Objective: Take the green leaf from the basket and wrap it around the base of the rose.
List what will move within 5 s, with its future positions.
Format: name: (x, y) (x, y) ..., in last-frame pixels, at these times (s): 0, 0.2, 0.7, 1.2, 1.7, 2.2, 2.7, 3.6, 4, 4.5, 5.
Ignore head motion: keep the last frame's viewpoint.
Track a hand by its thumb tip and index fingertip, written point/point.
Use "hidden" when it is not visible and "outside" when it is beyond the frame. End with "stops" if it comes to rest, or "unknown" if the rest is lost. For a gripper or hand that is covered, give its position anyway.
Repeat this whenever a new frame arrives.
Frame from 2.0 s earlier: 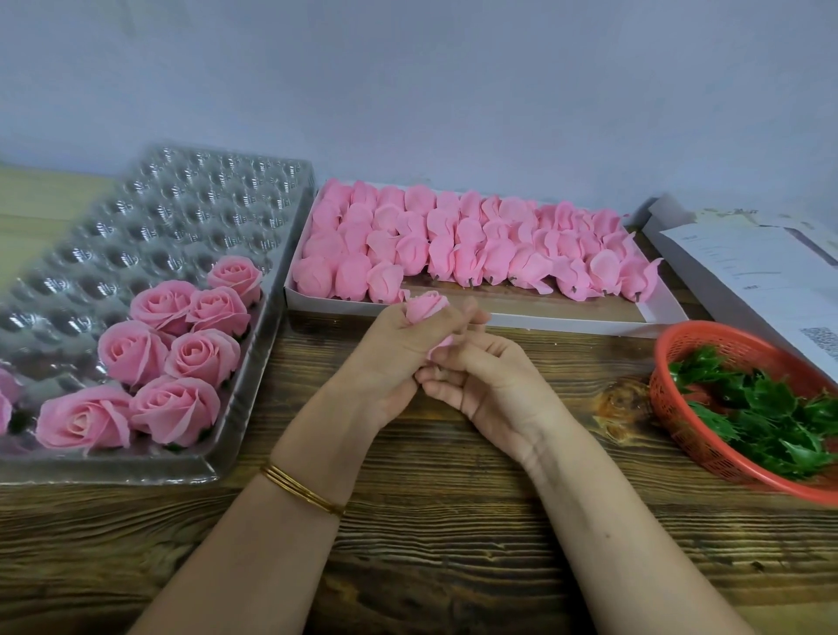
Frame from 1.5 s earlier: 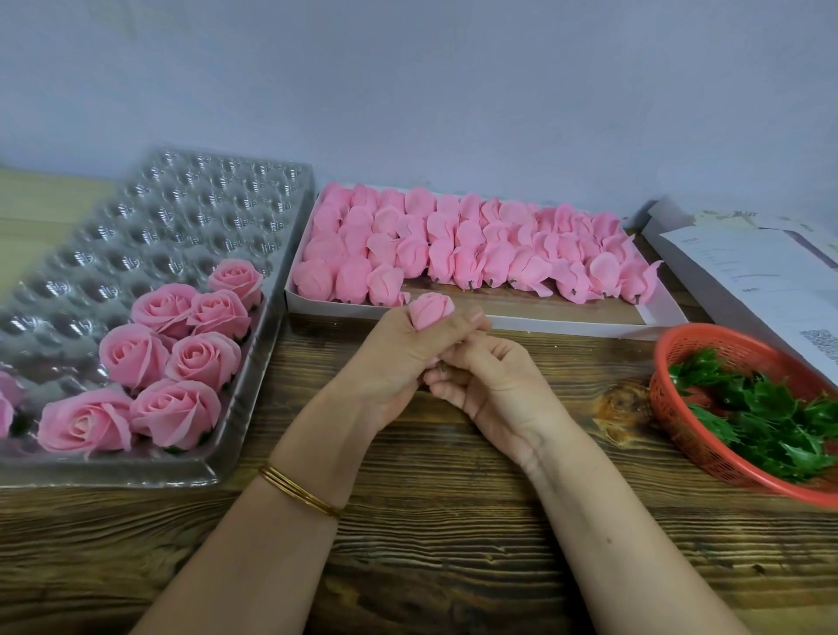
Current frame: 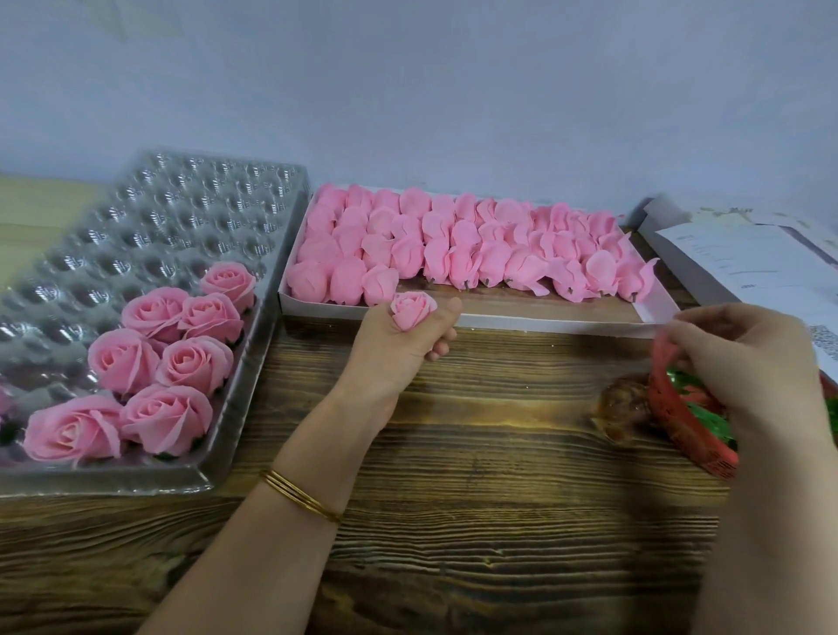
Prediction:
green leaf calyx: hidden hidden hidden hidden hidden (647, 283) (471, 325) (441, 347) (441, 351) (436, 345) (437, 345)
left hand: (456, 302)/(454, 323) (456, 304)/(455, 327) (457, 303)/(451, 328) (457, 304)/(453, 328) (455, 301)/(452, 325) (449, 298)/(446, 321) (442, 294)/(444, 300) (449, 283)/(447, 319) (457, 290)/(453, 323) (447, 281)/(456, 316) (455, 285)/(480, 305)
right hand: (670, 327)/(668, 320) (692, 350)/(691, 334) (661, 376)/(662, 363) (675, 382)/(661, 370) (681, 348)/(669, 354) (645, 303)/(635, 301) (476, 341)/(480, 330) (424, 370)/(442, 321) (425, 372)/(444, 320) (436, 355)/(440, 330) (436, 356)/(436, 328)

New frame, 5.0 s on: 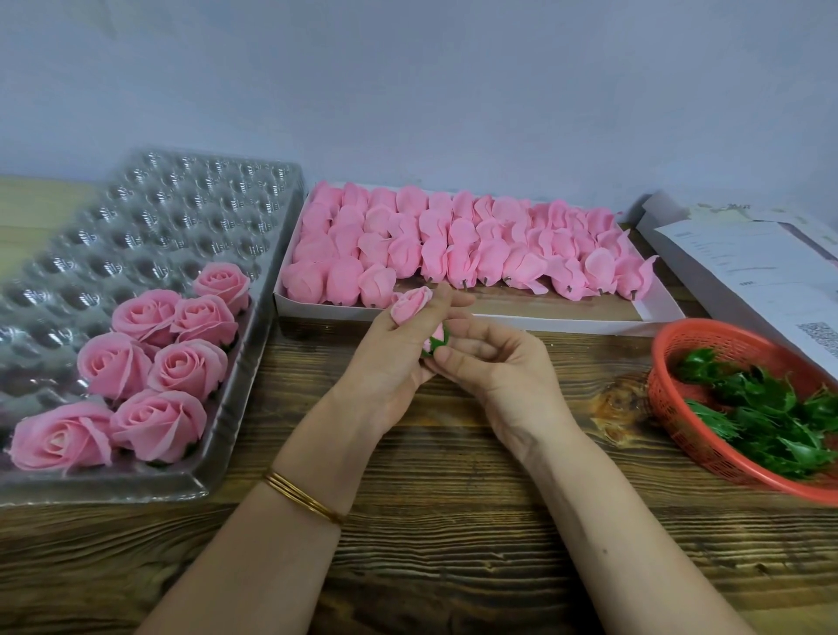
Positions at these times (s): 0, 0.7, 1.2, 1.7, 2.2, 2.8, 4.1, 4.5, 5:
pink rose: (415, 310) (419, 316) (415, 314) (420, 318) (421, 318) (427, 323) (430, 322) (422, 316) (461, 351)
left hand: (454, 285)/(479, 305) (455, 295)/(478, 292) (458, 290)/(475, 289) (457, 302)/(477, 296) (460, 305)/(482, 294) (466, 313)/(484, 303) (468, 329)/(471, 319) (463, 314)/(460, 327) (490, 380)/(496, 375)
right hand: (435, 358)/(435, 328) (432, 366)/(427, 340) (443, 351)/(421, 338) (437, 364)/(427, 333) (430, 367)/(426, 329) (424, 375)/(417, 348) (420, 370)/(423, 343) (477, 324)/(476, 303) (435, 330)/(428, 321)

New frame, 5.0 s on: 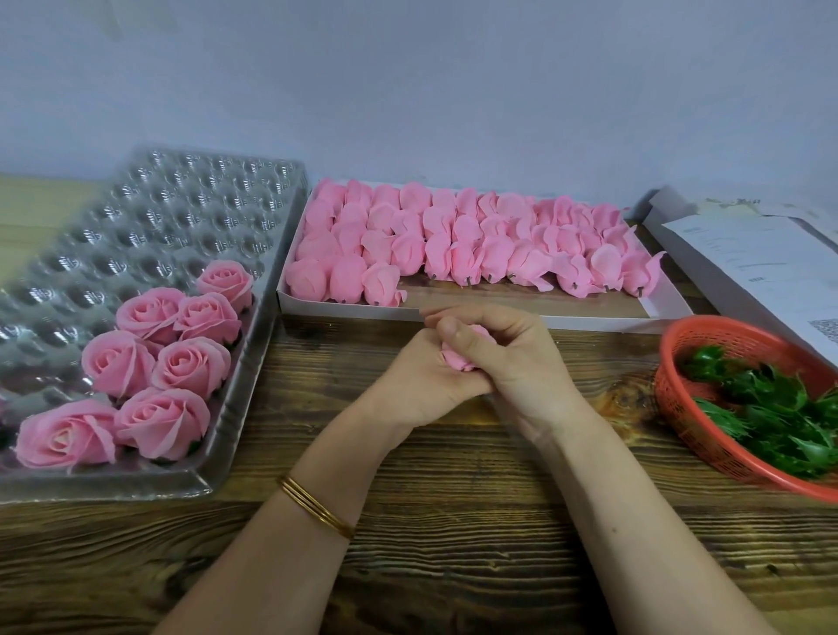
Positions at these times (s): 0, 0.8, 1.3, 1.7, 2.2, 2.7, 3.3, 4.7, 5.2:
pink rose: (465, 348) (463, 335) (454, 334) (459, 328) (454, 328) (452, 335) (448, 337) (465, 329) (465, 333)
left hand: (494, 378)/(501, 373) (492, 351)/(503, 361) (482, 334)/(495, 346) (467, 331)/(475, 341) (464, 330)/(474, 346) (483, 331)/(482, 341) (471, 331)/(477, 346) (485, 347)/(492, 346) (501, 356)/(505, 337)
right hand: (438, 327)/(432, 319) (425, 338)/(417, 332) (443, 308)/(439, 283) (426, 316)/(424, 306) (423, 326)/(427, 346) (460, 312)/(442, 310) (450, 307)/(435, 296) (428, 355)/(434, 303) (458, 336)/(458, 308)

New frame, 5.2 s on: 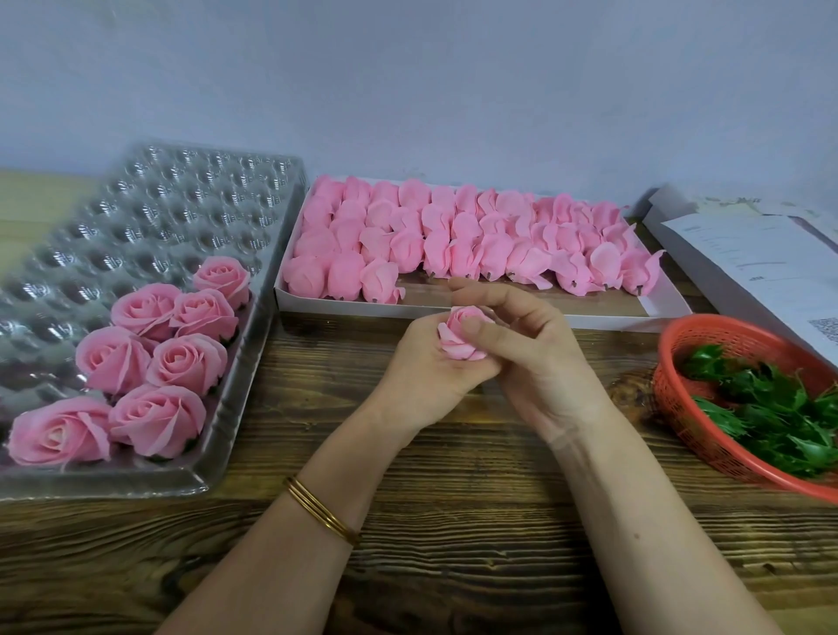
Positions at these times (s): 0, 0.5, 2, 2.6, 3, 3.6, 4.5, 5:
pink rose: (463, 331) (464, 325) (453, 323) (451, 329) (449, 321) (448, 322) (458, 334) (459, 332)
left hand: (500, 354)/(504, 335) (498, 353)/(502, 336) (488, 348)/(491, 323) (494, 337)/(494, 323) (474, 334)/(479, 328) (481, 334)/(478, 334) (493, 353)/(494, 337) (492, 354)/(495, 340)
right hand: (456, 334)/(457, 305) (443, 348)/(439, 313) (468, 307)/(460, 307) (457, 303)/(458, 288) (431, 314)/(441, 288) (429, 319)/(428, 306) (453, 331)/(453, 305) (443, 337)/(446, 304)

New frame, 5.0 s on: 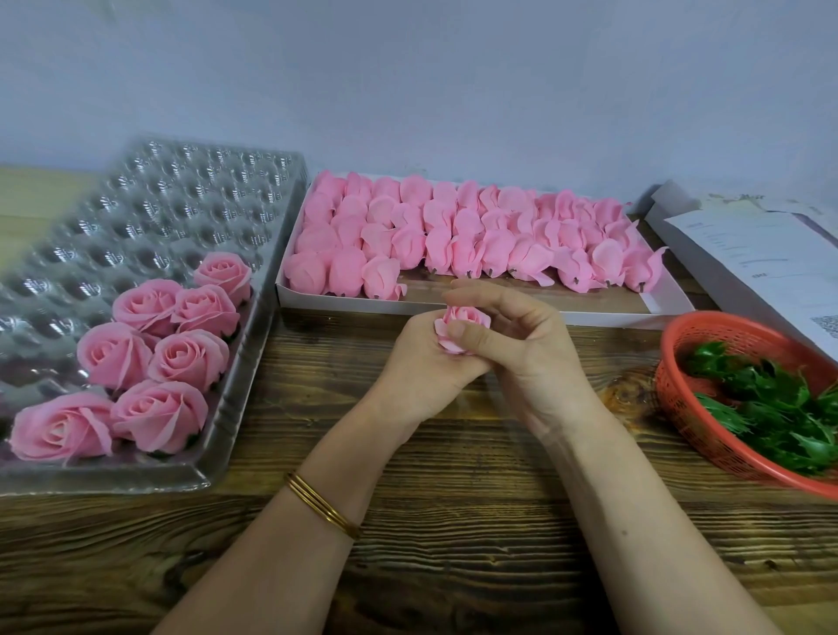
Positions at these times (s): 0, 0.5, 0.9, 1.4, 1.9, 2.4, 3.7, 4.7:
pink rose: (461, 329) (456, 319) (449, 322) (440, 312) (435, 309) (418, 298) (431, 301) (437, 320)
left hand: (494, 351)/(497, 336) (490, 340)/(495, 322) (494, 327)/(492, 314) (472, 331)/(473, 317) (470, 325)/(468, 315) (462, 308)/(455, 311) (468, 324)/(453, 297) (452, 310)/(434, 300)
right hand: (445, 333)/(449, 301) (433, 327)/(433, 291) (464, 301)/(462, 282) (430, 317)/(432, 298) (429, 318)/(429, 293) (443, 356)/(433, 322) (422, 353)/(418, 328) (423, 359)/(410, 341)

